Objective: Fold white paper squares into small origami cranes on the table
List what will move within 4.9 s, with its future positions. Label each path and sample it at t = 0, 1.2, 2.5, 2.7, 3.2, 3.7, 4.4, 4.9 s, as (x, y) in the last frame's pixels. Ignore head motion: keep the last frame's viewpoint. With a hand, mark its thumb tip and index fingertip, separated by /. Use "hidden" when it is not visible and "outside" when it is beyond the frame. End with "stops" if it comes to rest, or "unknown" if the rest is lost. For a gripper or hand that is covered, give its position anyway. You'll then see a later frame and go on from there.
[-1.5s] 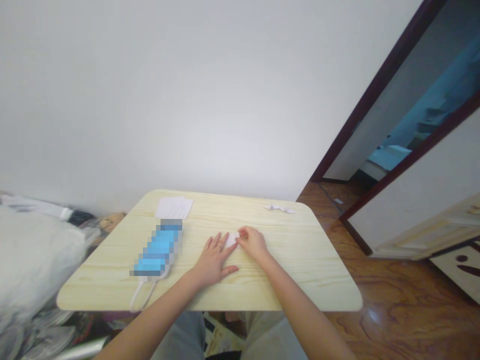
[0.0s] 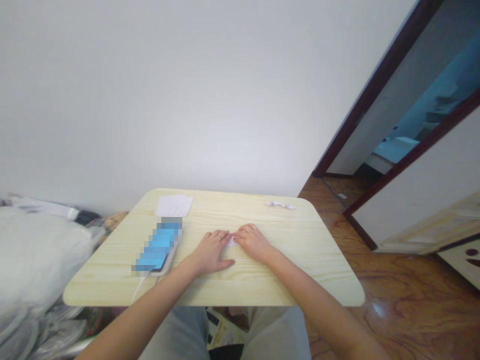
left hand: (233, 262)/(233, 236) (230, 243)/(235, 242) (229, 246)/(236, 242) (230, 246)/(236, 243) (232, 246)/(237, 241) (231, 248)/(237, 241) (224, 253)/(233, 247) (223, 257)/(235, 247)
right hand: (237, 245)/(234, 242) (246, 239)/(237, 237) (238, 243)/(239, 241) stops

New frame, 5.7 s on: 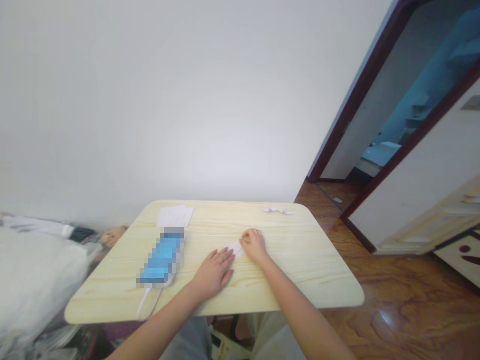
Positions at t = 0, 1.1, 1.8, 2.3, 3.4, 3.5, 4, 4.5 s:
left hand: (231, 271)/(236, 258) (231, 263)/(233, 260) (232, 239)/(233, 242) (230, 246)/(229, 242) (230, 264)/(234, 252) (230, 264)/(234, 251) (231, 263)/(234, 247) (229, 261)/(235, 247)
right hand: (242, 238)/(243, 237) (240, 257)/(234, 244) (237, 244)/(239, 248) (236, 244)/(236, 245) (239, 250)/(235, 251) (239, 251)/(234, 252) (242, 254)/(236, 254) (244, 257)/(237, 248)

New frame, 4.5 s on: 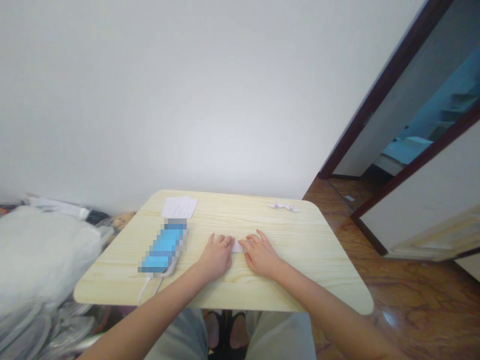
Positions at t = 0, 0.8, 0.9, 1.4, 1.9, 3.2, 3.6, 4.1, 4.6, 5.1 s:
folded white origami paper: (237, 246) (237, 245) (236, 245) (234, 243) (235, 243) (236, 243) (233, 243) (230, 240) (228, 236) (222, 244)
left hand: (230, 256)/(237, 242) (230, 248)/(236, 242) (230, 247)/(235, 241) (231, 247)/(238, 245) (232, 246)/(238, 243) (230, 263)/(238, 250) (232, 268)/(237, 249) (228, 262)/(233, 245) (222, 258)/(224, 237) (218, 259)/(225, 250)
right hand: (245, 253)/(239, 243) (244, 248)/(239, 245) (242, 250)/(238, 247) (239, 240)/(240, 242) (240, 241)/(241, 240) (243, 237)/(242, 234) (238, 237)/(241, 233) (211, 239)/(207, 227) (174, 249)/(170, 244) (220, 237)/(214, 232)

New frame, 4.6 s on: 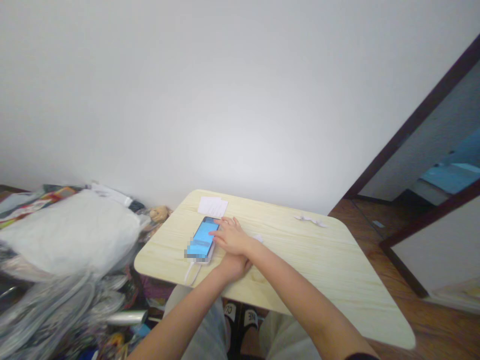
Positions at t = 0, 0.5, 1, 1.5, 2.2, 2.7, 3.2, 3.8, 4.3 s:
folded white origami paper: (257, 239) (253, 244) (253, 242) (265, 235) (265, 237) (262, 231) (262, 234) (261, 224) (261, 232)
left hand: (250, 258)/(253, 239) (249, 258)/(254, 250) (252, 249)/(252, 239) (263, 232)/(261, 232) (261, 232)/(262, 231) (259, 231)/(259, 235) (261, 234)/(262, 235) (254, 228)/(253, 228) (258, 231)/(256, 234)
right hand: (214, 241)/(209, 236) (252, 237)/(246, 233) (260, 244)/(255, 242) (268, 239)/(264, 234) (270, 240)/(270, 242) (271, 234)/(273, 232) (271, 234)/(267, 232) (277, 234)/(275, 229) (265, 239)/(264, 239)

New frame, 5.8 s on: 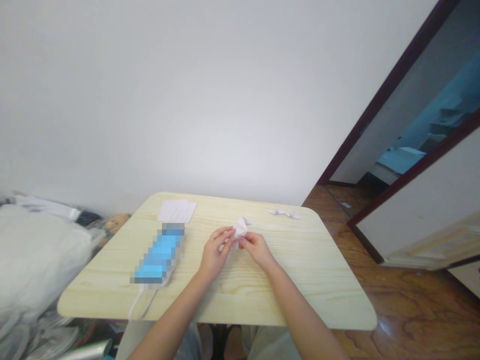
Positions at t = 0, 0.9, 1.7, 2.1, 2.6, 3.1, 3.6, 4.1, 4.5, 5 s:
folded white origami paper: (240, 230) (239, 255) (249, 260) (241, 247) (237, 245) (236, 245) (235, 244) (234, 244) (235, 247) (236, 248)
left hand: (233, 239)/(237, 232) (236, 244)/(238, 242) (238, 258)/(248, 253) (237, 251)/(238, 246) (235, 250)/(232, 249) (232, 251)/(231, 252) (231, 252)/(231, 251) (228, 251)/(229, 251) (231, 251)/(230, 252) (232, 250)/(233, 251)
right hand: (238, 237)/(236, 243) (243, 240)/(243, 240) (246, 235)/(242, 239) (246, 244)/(246, 234) (240, 251)/(241, 240) (239, 251)/(241, 246) (238, 250)/(242, 250) (242, 245)/(241, 248) (239, 251)/(237, 247) (238, 251)/(238, 251)

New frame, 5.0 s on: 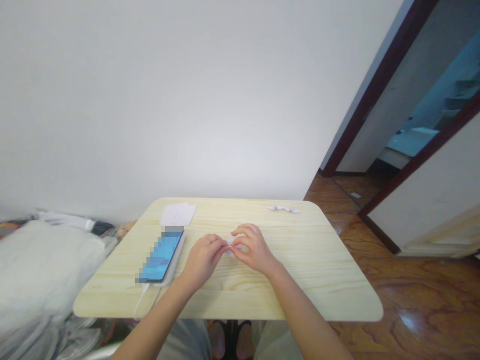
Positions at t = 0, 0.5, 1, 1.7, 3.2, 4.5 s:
folded white origami paper: (231, 246) (219, 238) (227, 241) (232, 241) (234, 257) (239, 259)
left hand: (227, 248)/(229, 249) (214, 238)/(215, 242) (220, 236)/(219, 231) (228, 240)/(231, 239) (232, 248)/(231, 252) (230, 253)/(233, 253)
right hand: (233, 249)/(233, 249) (245, 237)/(242, 237) (230, 243)/(228, 243) (232, 245)/(225, 245) (238, 242)/(236, 243) (237, 239)/(237, 241)

